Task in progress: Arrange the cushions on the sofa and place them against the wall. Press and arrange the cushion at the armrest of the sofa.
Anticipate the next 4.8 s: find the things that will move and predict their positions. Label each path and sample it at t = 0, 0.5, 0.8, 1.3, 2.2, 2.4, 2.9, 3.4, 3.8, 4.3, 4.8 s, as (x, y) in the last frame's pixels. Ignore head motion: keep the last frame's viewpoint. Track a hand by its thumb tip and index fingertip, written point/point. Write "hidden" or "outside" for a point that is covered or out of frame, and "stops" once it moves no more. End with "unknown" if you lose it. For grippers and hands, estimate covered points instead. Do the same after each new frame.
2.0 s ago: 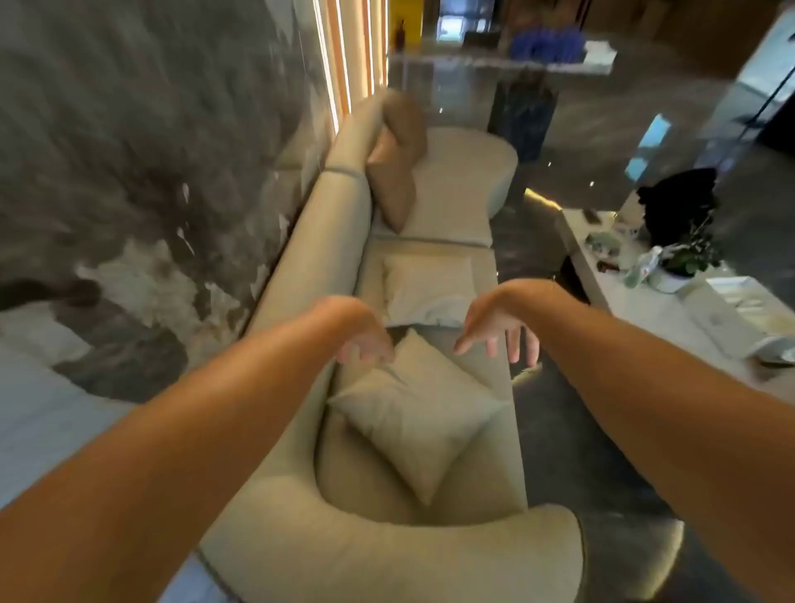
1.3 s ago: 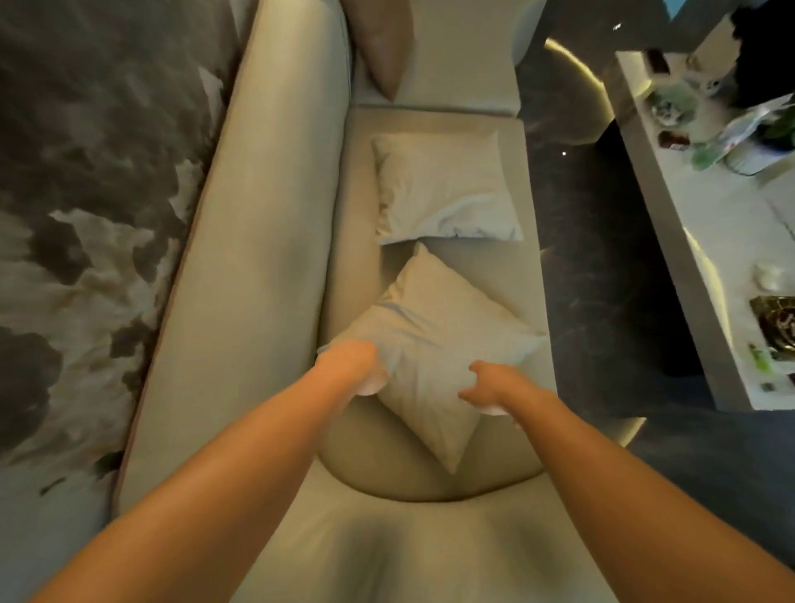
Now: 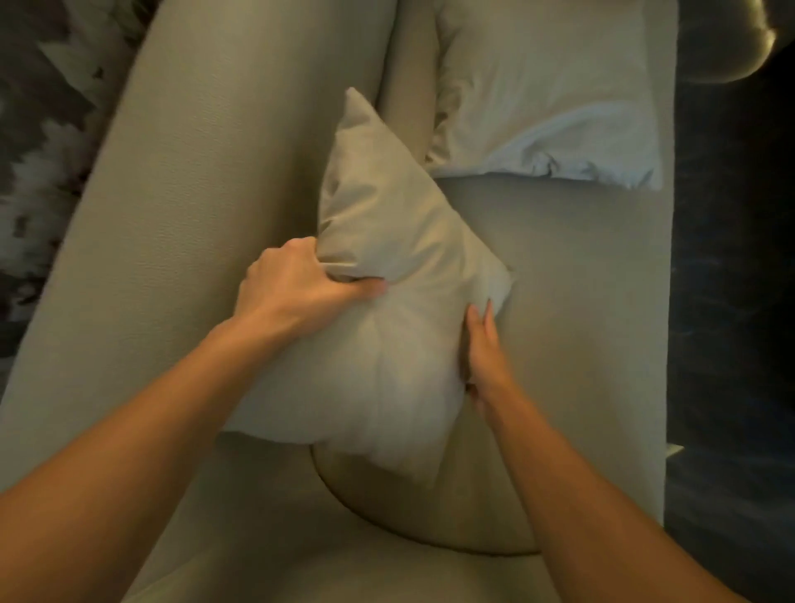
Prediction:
large cream cushion: (373, 317) (351, 313) stops
smaller off-white cushion: (547, 90) (547, 90) (547, 90) (570, 73) (409, 5) stops
left hand: (391, 282)/(338, 266) (485, 210)/(472, 163) (519, 106)/(461, 113) (519, 124)/(479, 45) (240, 177)/(241, 176) (221, 310)/(198, 247) outside outside outside outside outside
right hand: (466, 306)/(486, 299) (487, 249)/(495, 235) (617, 99)/(670, 67) (607, 134)/(634, 117) (573, 342)/(558, 318) (559, 515)/(551, 495) outside outside outside outside outside

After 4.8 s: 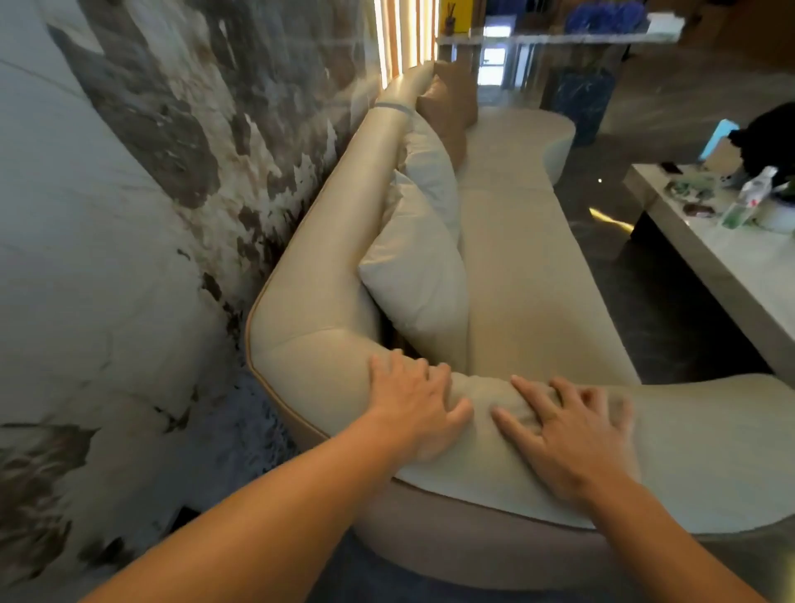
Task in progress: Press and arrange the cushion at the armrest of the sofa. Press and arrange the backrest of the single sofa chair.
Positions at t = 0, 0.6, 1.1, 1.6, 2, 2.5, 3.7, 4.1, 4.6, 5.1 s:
left hand: (468, 394)/(436, 371) (467, 403)/(445, 389) (396, 410)/(377, 403) (415, 414)/(389, 395) (441, 411)/(391, 395) (439, 400)/(420, 376) unknown
right hand: (506, 406)/(518, 368) (477, 409)/(505, 395) (408, 424)/(444, 404) (426, 491)/(438, 421) (449, 499)/(468, 443) (459, 472)/(470, 414) unknown

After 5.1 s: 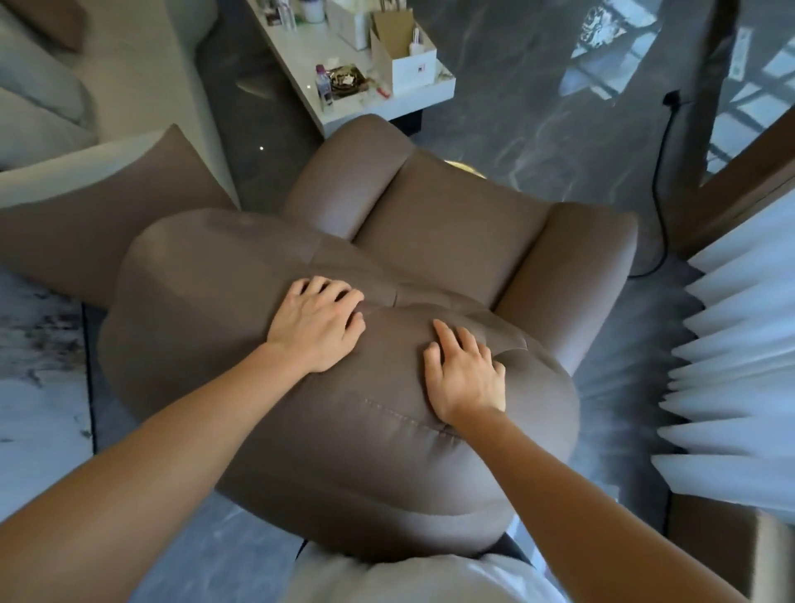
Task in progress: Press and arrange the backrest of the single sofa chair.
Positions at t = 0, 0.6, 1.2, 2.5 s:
brown leather armchair: (385, 317) (413, 358) (516, 345) (615, 356)
left hand: (358, 314)/(354, 302) (441, 368)/(435, 355) (477, 357)/(431, 331) (682, 394)/(627, 351)
right hand: (435, 343)/(438, 321) (540, 370)/(540, 369) (530, 373)/(512, 337) (707, 324)/(674, 301)

